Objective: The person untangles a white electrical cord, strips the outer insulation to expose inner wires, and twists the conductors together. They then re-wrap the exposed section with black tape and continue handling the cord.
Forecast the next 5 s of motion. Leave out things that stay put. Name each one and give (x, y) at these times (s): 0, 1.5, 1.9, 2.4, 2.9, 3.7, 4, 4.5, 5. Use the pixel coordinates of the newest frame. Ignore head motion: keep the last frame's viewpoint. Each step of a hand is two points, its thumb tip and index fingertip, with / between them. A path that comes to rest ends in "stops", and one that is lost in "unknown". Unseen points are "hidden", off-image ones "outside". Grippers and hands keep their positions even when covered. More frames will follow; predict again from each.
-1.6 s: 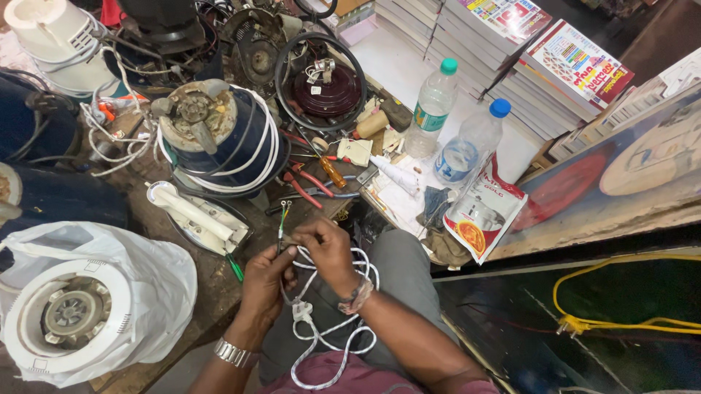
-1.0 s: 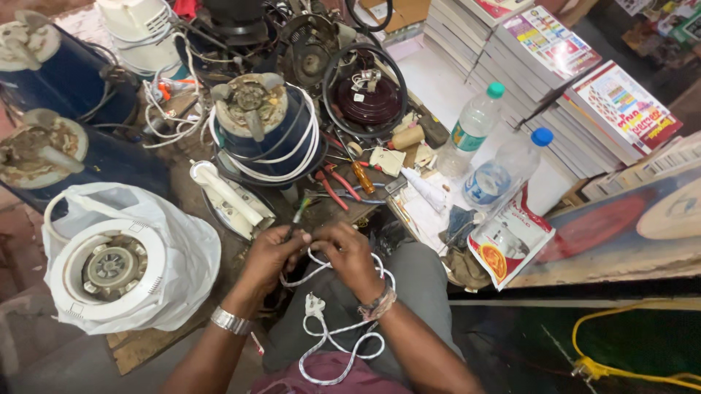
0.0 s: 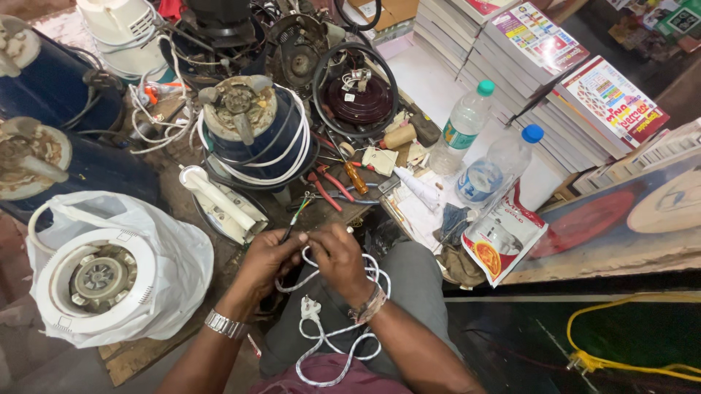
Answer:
white braided power cord with plug: (337, 310) (339, 292) (338, 295) (336, 304) (337, 308) (337, 307) (340, 297) stops
left hand: (304, 236)/(302, 248) (270, 219)/(277, 217) (257, 212)/(271, 213) (302, 239)/(306, 246) (310, 246)/(310, 260) (318, 250)/(324, 258) (312, 259)/(325, 261) (316, 258)/(324, 259) (319, 264)/(323, 260)
right hand: (310, 242)/(310, 234) (363, 228)/(362, 221) (369, 230)/(372, 226) (320, 237)/(314, 227) (325, 236)/(323, 233) (336, 226)/(330, 221) (348, 221)/(345, 218) (357, 211)/(347, 211) (358, 208)/(347, 208)

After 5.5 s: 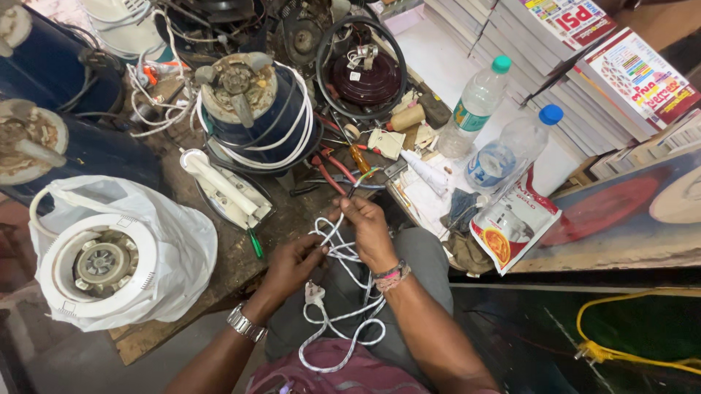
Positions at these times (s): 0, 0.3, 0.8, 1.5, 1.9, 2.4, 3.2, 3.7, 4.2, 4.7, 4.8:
white braided power cord with plug: (345, 282) (346, 289) (341, 282) (331, 294) (336, 297) (342, 296) (347, 277) (339, 276) (339, 287) (340, 277) (340, 277)
left hand: (324, 250)/(326, 245) (324, 240)/(331, 247) (318, 231)/(323, 227) (306, 205)/(320, 203) (312, 210)/(316, 204) (307, 202)/(316, 196) (299, 210)/(304, 208) (279, 214)/(280, 209) (283, 232)/(284, 226) (286, 224)/(284, 216) (286, 224)/(290, 214)
right hand: (344, 201)/(335, 203) (348, 205)/(338, 197) (344, 207)/(338, 202) (311, 233)/(305, 232) (313, 233)/(310, 234) (314, 226)/(311, 228) (357, 238)/(359, 218) (436, 302)/(432, 301) (408, 322)/(406, 321) (406, 340)/(405, 338) (407, 341)/(406, 339)

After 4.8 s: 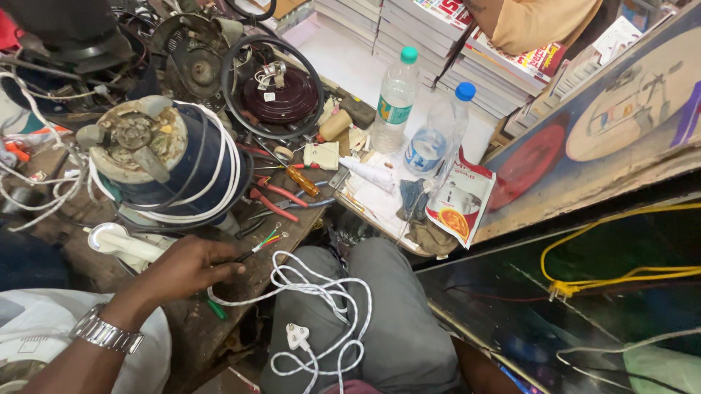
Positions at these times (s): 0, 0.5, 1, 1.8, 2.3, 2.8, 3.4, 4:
white braided power cord with plug: (318, 306) (318, 315) (316, 317) (311, 317) (310, 308) (311, 307) (316, 319) (315, 335)
left hand: (242, 271)/(243, 259) (245, 274)/(245, 260) (235, 267)/(228, 262) (241, 321)/(244, 310) (231, 295)/(235, 289) (226, 280)/(220, 276) (227, 279)/(229, 269) (247, 310)/(256, 294)
right hand: (400, 341)/(398, 340) (436, 312)/(435, 308) outside (277, 335)/(267, 307) (302, 272)/(301, 266) (318, 254)/(318, 248) (287, 286)/(281, 280) (284, 279)/(271, 272)

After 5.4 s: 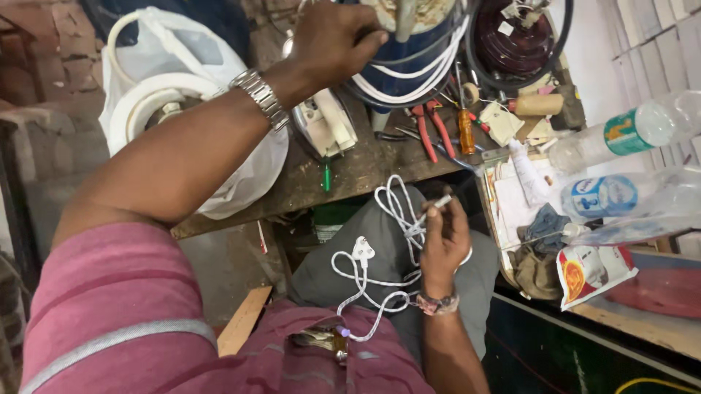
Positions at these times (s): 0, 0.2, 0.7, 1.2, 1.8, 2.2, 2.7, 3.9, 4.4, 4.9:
white braided power cord with plug: (400, 246) (402, 249) (395, 259) (391, 261) (392, 260) (401, 253) (394, 259) (396, 248) (397, 243) (395, 250)
left hand: (382, 37)/(370, 39) (387, 47)/(377, 48) (405, 107)/(398, 113) (387, 146)/(408, 134) (385, 134)/(394, 131) (350, 94)/(356, 95) (344, 93)/(355, 89) (358, 105)/(356, 97) (358, 120)/(359, 119) (359, 102)/(357, 99)
right hand: (432, 208)/(445, 190) (415, 208)/(418, 194) (387, 215)/(387, 199) (378, 219)/(379, 201) (377, 221)/(378, 204) (362, 224)/(362, 205) (377, 216)/(380, 200) (414, 214)/(420, 195) (448, 197)/(453, 187) (429, 203)/(428, 194)

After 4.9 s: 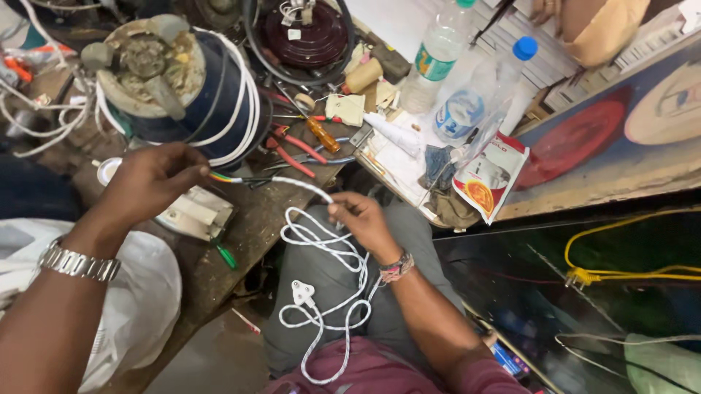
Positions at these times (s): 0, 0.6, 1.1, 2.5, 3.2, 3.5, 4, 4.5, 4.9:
left hand: (203, 172)/(202, 170) (208, 189)/(212, 186) (184, 157)/(191, 153) (232, 179)/(246, 178) (209, 164)/(219, 170) (213, 170)/(217, 183) (182, 143)/(182, 161) (191, 153)/(174, 168) (195, 156)/(183, 163)
right hand: (332, 208)/(328, 201) (339, 200)/(334, 195) (326, 214)/(323, 206) (281, 241)/(280, 229) (283, 247)/(280, 236) (284, 248)/(281, 235) (284, 252)/(294, 215) (301, 236)/(296, 223) (305, 240)/(296, 216)

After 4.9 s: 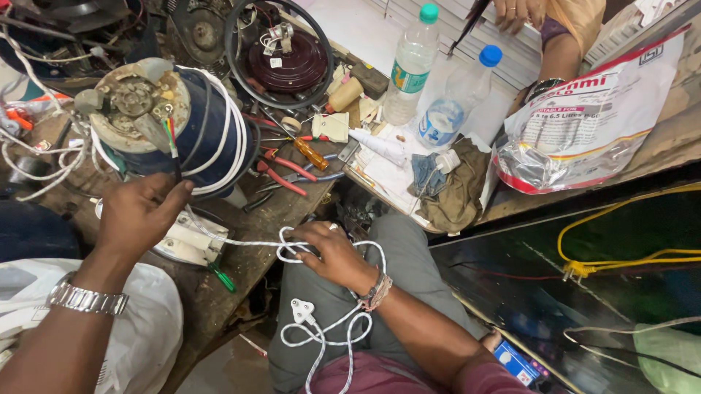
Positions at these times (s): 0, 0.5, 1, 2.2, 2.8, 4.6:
white braided power cord with plug: (323, 285) (324, 284) (323, 283) (313, 297) (305, 141) (308, 144)
left hand: (187, 186)/(176, 193) (190, 188)/(183, 191) (190, 188)/(180, 193) (220, 202)/(204, 210) (230, 205)/(212, 212) (207, 188)/(195, 193)
right hand: (301, 258)/(290, 235) (303, 251)/(298, 227) (305, 259)/(306, 215) (363, 314)/(343, 292) (360, 154)/(344, 113) unknown

